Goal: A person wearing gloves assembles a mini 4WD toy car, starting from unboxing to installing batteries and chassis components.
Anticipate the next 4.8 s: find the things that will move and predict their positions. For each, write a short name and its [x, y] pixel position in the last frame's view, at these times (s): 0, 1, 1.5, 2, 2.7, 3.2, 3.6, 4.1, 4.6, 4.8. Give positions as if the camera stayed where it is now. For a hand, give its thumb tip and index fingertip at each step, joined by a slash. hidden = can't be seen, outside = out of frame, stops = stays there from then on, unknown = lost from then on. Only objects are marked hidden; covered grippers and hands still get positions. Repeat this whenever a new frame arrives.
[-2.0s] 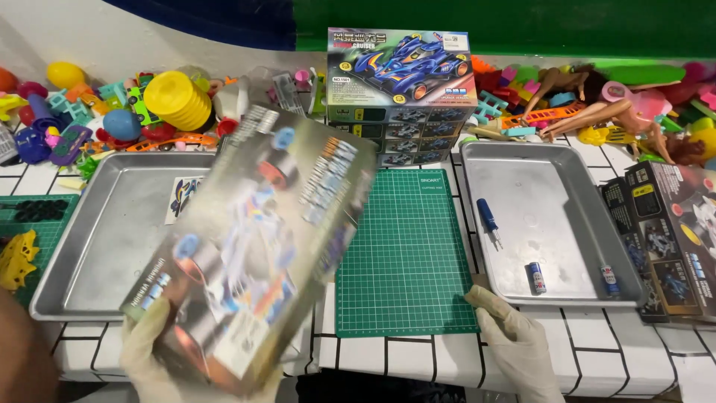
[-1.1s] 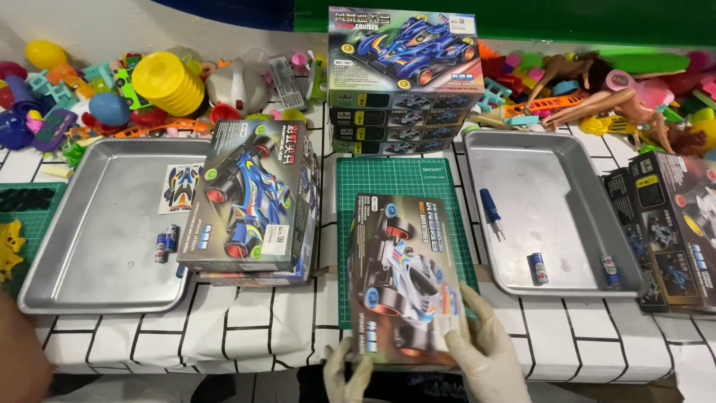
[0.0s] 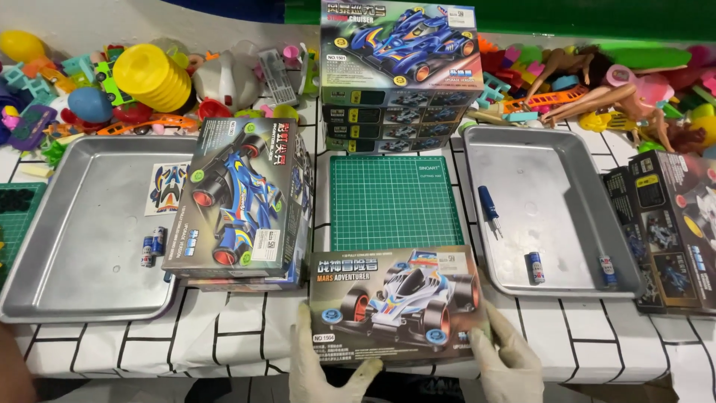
Mars Adventurer printed box lid: [395, 305] [365, 329] [350, 334] [336, 339] [392, 329] [385, 327] [395, 328] [625, 199] [529, 184] [599, 143]
gray cardboard box base: hidden [398, 239] [393, 276] [518, 285] [392, 323] [384, 327] [394, 326] [624, 199] [541, 186] [604, 143]
black car chassis: hidden hidden [365, 296] [460, 310] [363, 348] [348, 330] [356, 322] [556, 191] [550, 194] [548, 196]
blue car body shell: hidden hidden [413, 271] [528, 269] [401, 308] [398, 319] [409, 325] [614, 216] [547, 200] [524, 194]
car decal sticker sheet: hidden hidden [436, 287] [561, 278] [432, 317] [419, 342] [427, 358] [646, 241] [579, 238] [556, 236]
small blue rear wing: hidden hidden [443, 251] [584, 239] [428, 286] [432, 316] [445, 330] [649, 250] hidden hidden
left hand: [379, 363]/[302, 305] [226, 383]/[254, 342] unknown
right hand: [471, 329]/[480, 299] [493, 337]/[494, 341] [479, 305]/[477, 292] [637, 333]/[643, 305] [483, 332]/[482, 310] [481, 307]/[482, 308] [434, 285]/[453, 303] [691, 199]/[689, 182] [521, 229]/[564, 220] [590, 195]/[636, 192]

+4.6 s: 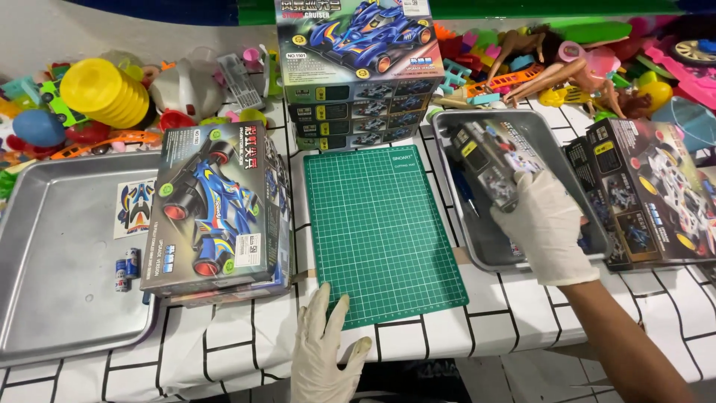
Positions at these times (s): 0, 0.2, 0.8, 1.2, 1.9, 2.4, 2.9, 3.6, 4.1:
Mars Adventurer printed box lid: [498, 162] [558, 116] [519, 156] [368, 259] [366, 257] [367, 254] [330, 253] [194, 208] [194, 208]
gray cardboard box base: [509, 162] [561, 116] [520, 156] [368, 259] [367, 257] [367, 254] [330, 253] [194, 208] [194, 208]
blue car body shell: [519, 204] [499, 212] stops
car decal sticker sheet: [548, 207] [527, 208] [527, 208] [527, 208] [520, 211] [421, 242] [324, 203] [199, 173] [199, 173]
left hand: [366, 336]/[345, 295] [365, 337]/[346, 297] [367, 338]/[343, 297] [360, 345]/[344, 304] [354, 340]/[342, 310] [356, 338]/[352, 322] [303, 371]/[286, 340] [228, 355]/[216, 328] [390, 354]/[388, 334]
right hand: [495, 205]/[534, 192] [554, 166]/[595, 158] [576, 187]/[593, 172] [427, 263]/[425, 256] [509, 231]/[524, 200] [438, 236]/[435, 194] [492, 227]/[491, 207] [504, 215]/[504, 194] [508, 190]/[526, 171]

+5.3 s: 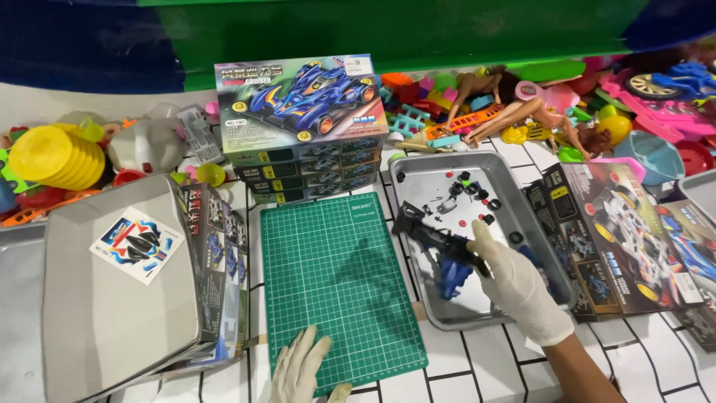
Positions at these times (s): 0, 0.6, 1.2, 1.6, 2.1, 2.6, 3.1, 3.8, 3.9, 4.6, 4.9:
black car chassis: [442, 240] [327, 342] [334, 348] [331, 360] [305, 381] [301, 377] [298, 380] [295, 379] [298, 374] [290, 364] [315, 369]
blue car body shell: [452, 272] [452, 272] [452, 272] [452, 272] [452, 272] [452, 272] [452, 272] [452, 272] [452, 272] [470, 267] [483, 265]
left hand: [348, 374]/[327, 336] outside/[311, 350] [351, 350]/[316, 309] [343, 335]/[325, 332] [322, 351]/[318, 318] [319, 350]/[313, 319] [317, 350]/[312, 320] [314, 350]/[309, 319] [311, 351]/[307, 315] [287, 354]/[288, 322] [309, 358]/[309, 321]
right hand: [487, 266]/[474, 231] [429, 299]/[407, 267] [502, 242]/[498, 239] [383, 315]/[376, 301] [326, 345]/[324, 345] [324, 340]/[321, 336] [332, 339]/[312, 331] [332, 346]/[308, 330] [334, 348]/[315, 322] [452, 262]/[452, 243] [451, 198]/[443, 195]

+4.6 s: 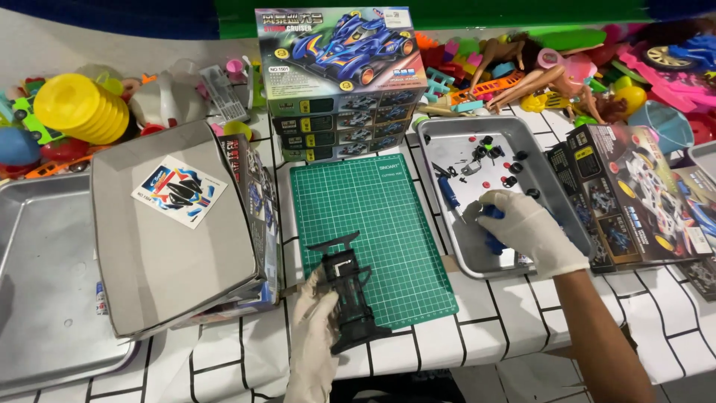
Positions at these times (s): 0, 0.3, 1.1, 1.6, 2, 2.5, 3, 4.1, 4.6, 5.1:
black car chassis: [349, 293] [368, 298] [369, 303] stops
blue AA battery: hidden hidden hidden [561, 235] [526, 242] stops
left hand: [334, 293]/[328, 268] [354, 297]/[347, 268] [357, 308]/[346, 275] stops
right hand: [483, 215]/[481, 198] [478, 157]/[469, 155] [540, 213]/[534, 195] [572, 234]/[555, 220] [535, 192]/[523, 183] [504, 160]/[481, 157] [486, 176]/[477, 164] [502, 140]/[489, 141] [510, 148]/[496, 144] [501, 173]/[497, 163]

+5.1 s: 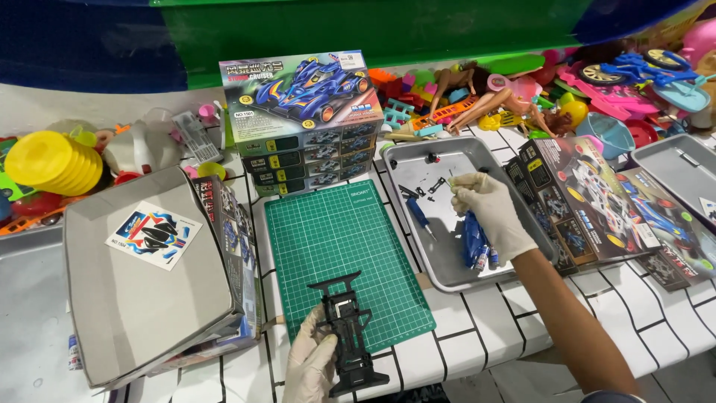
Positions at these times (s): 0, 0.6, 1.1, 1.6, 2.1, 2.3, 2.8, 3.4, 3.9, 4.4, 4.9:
black car chassis: [348, 332] [349, 332] [356, 328] [356, 326] [352, 330] [355, 328] [355, 329] [354, 329] [354, 327] [352, 317] [353, 318]
left hand: [335, 339]/[323, 305] [337, 339]/[326, 304] [345, 329]/[336, 295] [346, 329]/[335, 294] [347, 330]/[334, 294] [347, 331]/[334, 293] [349, 329]/[336, 293] [345, 330]/[333, 295] [344, 328]/[334, 293] [343, 323]/[330, 293] [343, 323]/[328, 298]
right hand: [459, 191]/[454, 183] [450, 216]/[439, 203] [406, 255]/[402, 228] [375, 292]/[370, 261] [359, 311]/[344, 283] [362, 311]/[341, 284] [361, 314]/[341, 282] [360, 318]/[339, 275] [361, 310]/[341, 271] [366, 307]/[362, 290] [363, 309]/[350, 287]

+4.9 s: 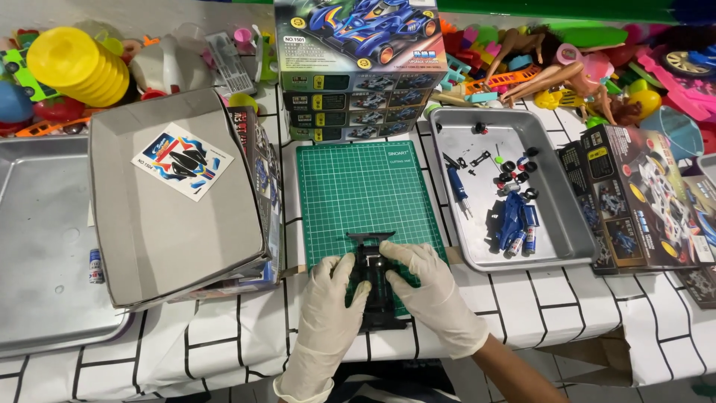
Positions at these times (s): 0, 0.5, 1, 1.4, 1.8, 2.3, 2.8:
left hand: [365, 284]/[353, 257] [362, 286]/[352, 260] [363, 286]/[353, 261] [361, 294]/[350, 261] [356, 298]/[347, 265] stops
right hand: [390, 274]/[381, 250] [385, 279]/[363, 241] [381, 276]/[364, 241] [527, 182]/[519, 169] [531, 175]/[521, 174] [519, 199]/[509, 193] [557, 214]/[553, 206]

